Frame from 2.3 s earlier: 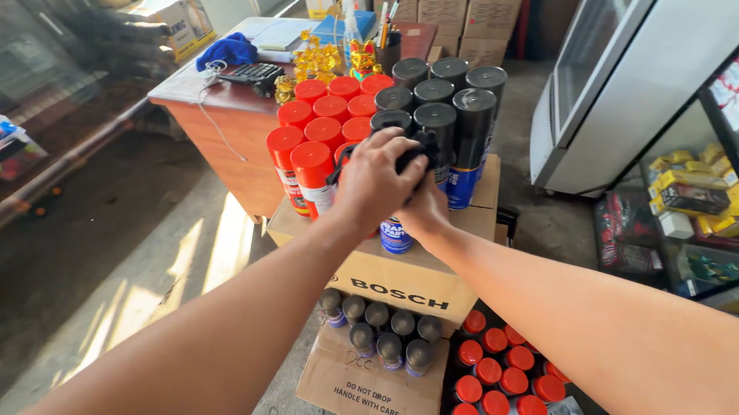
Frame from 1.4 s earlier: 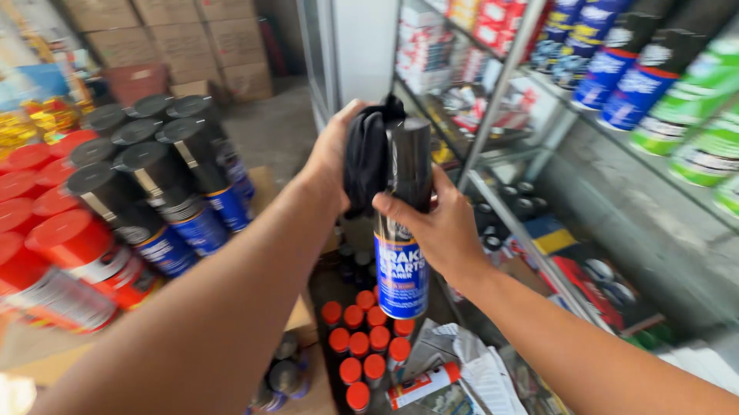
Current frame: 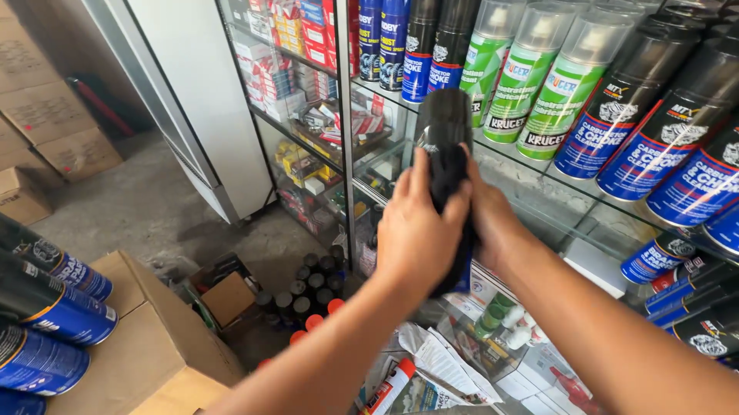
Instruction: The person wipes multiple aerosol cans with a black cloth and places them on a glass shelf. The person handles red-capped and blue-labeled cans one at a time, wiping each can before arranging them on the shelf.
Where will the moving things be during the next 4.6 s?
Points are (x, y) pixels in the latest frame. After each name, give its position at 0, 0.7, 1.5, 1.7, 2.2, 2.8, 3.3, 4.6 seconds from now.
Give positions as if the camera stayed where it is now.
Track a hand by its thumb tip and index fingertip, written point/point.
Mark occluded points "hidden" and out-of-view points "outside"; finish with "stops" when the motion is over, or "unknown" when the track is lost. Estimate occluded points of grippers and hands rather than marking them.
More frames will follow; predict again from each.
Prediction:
black cloth: (453, 219) (415, 223) (506, 262) (496, 201) (493, 202) (523, 304) (488, 321) (546, 273)
blue and black brake cleaner can: (447, 190) (435, 216) (525, 221) (538, 252) (556, 250) (588, 190) (591, 218) (644, 284)
left hand: (465, 191)/(416, 151) (442, 167)/(412, 170) (537, 225)/(494, 165) (521, 151)/(483, 113) (488, 132)/(470, 149) (499, 243)/(532, 259) (482, 257)/(485, 275) (565, 251)/(550, 245)
right hand: (470, 149)/(435, 178) (462, 196)/(452, 182) (542, 193)/(480, 216) (533, 217)/(485, 254) (517, 242)/(513, 234) (554, 206)/(585, 195) (557, 241)/(595, 219) (606, 285)/(670, 300)

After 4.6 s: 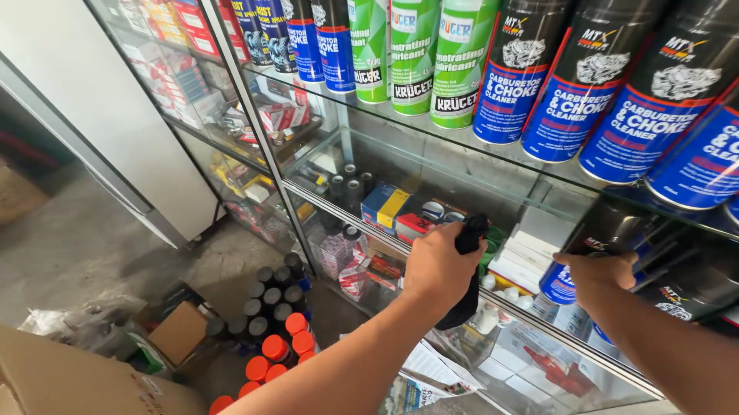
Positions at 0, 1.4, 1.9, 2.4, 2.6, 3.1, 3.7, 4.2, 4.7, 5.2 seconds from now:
black cloth: (468, 271) (482, 253) (434, 262) (225, 214) outside outside outside outside outside outside
blue and black brake cleaner can: (589, 251) (595, 234) (609, 236) stops
left hand: (484, 242)/(469, 235) (497, 245)/(473, 212) (451, 250)/(418, 206) (251, 220)/(227, 208) outside outside outside outside outside (131, 333)/(222, 358)
right hand: (554, 254)/(622, 259) (565, 245)/(582, 261) (517, 270)/(502, 285) (233, 214)/(175, 238) outside outside outside outside outside outside

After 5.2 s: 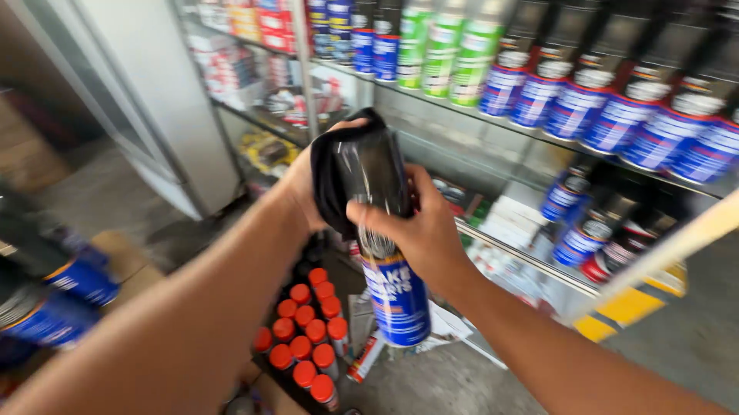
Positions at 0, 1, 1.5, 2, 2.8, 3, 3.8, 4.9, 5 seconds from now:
black cloth: (333, 179) (509, 193) (452, 248) (420, 258) (462, 221) (467, 202) (474, 194) (469, 189) (460, 184)
blue and black brake cleaner can: (383, 236) (527, 257) (511, 166) (460, 149) (517, 208) (537, 205) (550, 210) (554, 204) (554, 204)
left hand: (377, 120)/(387, 154) (569, 149)/(487, 149) (461, 191)/(461, 220) (428, 209)/(427, 226) (461, 205)/(464, 197) (460, 202)/(471, 190) (463, 198)/(475, 176) (462, 195)/(465, 171) (456, 188)/(454, 164)
right hand: (360, 218)/(382, 184) (570, 172)/(536, 164) (523, 117)/(535, 116) (454, 128)/(491, 118) (500, 222)/(537, 200) (521, 220)/(558, 208) (549, 210)/(553, 226) (515, 211)/(502, 219) (486, 195)/(472, 204)

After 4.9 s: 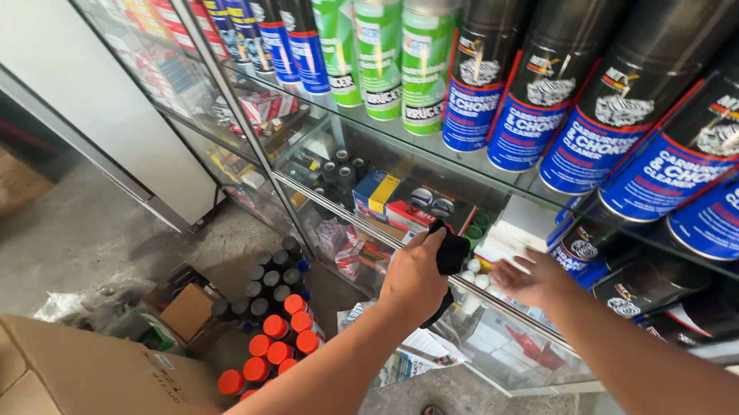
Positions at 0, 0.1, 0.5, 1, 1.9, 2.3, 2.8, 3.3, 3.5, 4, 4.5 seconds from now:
black cloth: (448, 259) (433, 255) (252, 246) outside outside outside outside outside (111, 406) (188, 262) outside
blue and black brake cleaner can: hidden hidden outside outside outside outside outside (144, 361) (160, 385) (202, 385) (315, 313)
left hand: (438, 269)/(443, 229) (427, 262)/(424, 221) (270, 264)/(217, 229) outside outside outside outside outside/(72, 393) (13, 377)/(105, 343) (92, 206)/(159, 220) outside/(211, 347)
right hand: (528, 248)/(510, 255) (483, 237)/(466, 247) (261, 228)/(243, 241) outside outside outside outside (72, 369)/(127, 339) (72, 380)/(145, 347) (183, 377)/(208, 319) (289, 313)/(314, 263)

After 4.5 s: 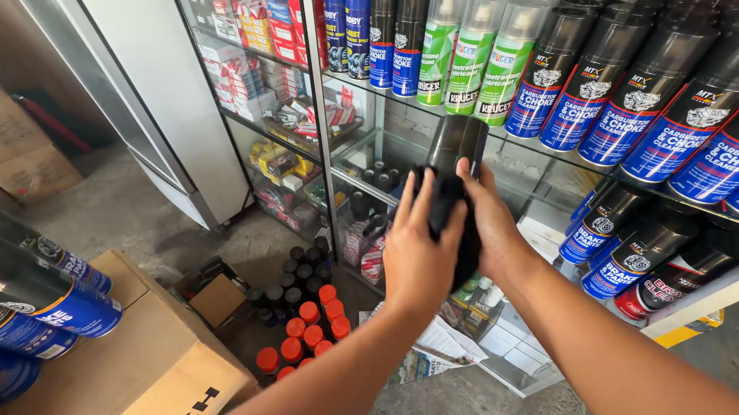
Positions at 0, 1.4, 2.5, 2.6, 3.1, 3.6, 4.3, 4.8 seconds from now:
black cloth: (455, 228) (513, 207) (488, 234) (506, 229) (538, 229) (556, 224) (551, 226) (545, 224)
blue and black brake cleaner can: (450, 190) (543, 204) (570, 238) (570, 238) (591, 245) (587, 247) (590, 256) (590, 246)
left hand: (463, 206)/(428, 171) (511, 175)/(494, 182) (501, 210)/(478, 206) (522, 212)/(503, 202) (554, 217)/(537, 205) (573, 214)/(555, 202) (566, 215)/(550, 203) (560, 214)/(543, 203)
right hand: (465, 161)/(457, 157) (538, 189)/(557, 176) (554, 245)/(570, 217) (556, 242)/(581, 221) (568, 241)/(610, 239) (561, 247)/(598, 261) (570, 264)/(582, 280) (564, 245)/(576, 269)

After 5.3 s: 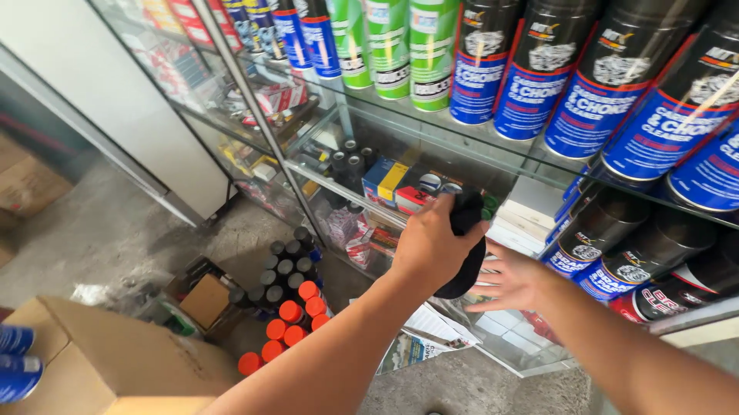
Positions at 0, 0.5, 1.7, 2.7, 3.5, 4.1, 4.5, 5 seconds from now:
black cloth: (465, 244) (228, 267) outside outside (290, 230) (338, 288) (328, 289) (394, 283)
blue and black brake cleaner can: hidden outside outside outside (277, 280) (369, 204) (365, 223) (449, 258)
left hand: (490, 224)/(463, 206) (258, 263)/(237, 238) outside outside (221, 163)/(225, 164) (293, 249)/(317, 253) (311, 241)/(309, 264) (412, 246)/(410, 221)
right hand: (482, 237)/(472, 267) (278, 233)/(226, 254) outside outside (268, 206)/(309, 189) (373, 157)/(395, 151) (379, 175)/(408, 170) (444, 241)/(499, 216)

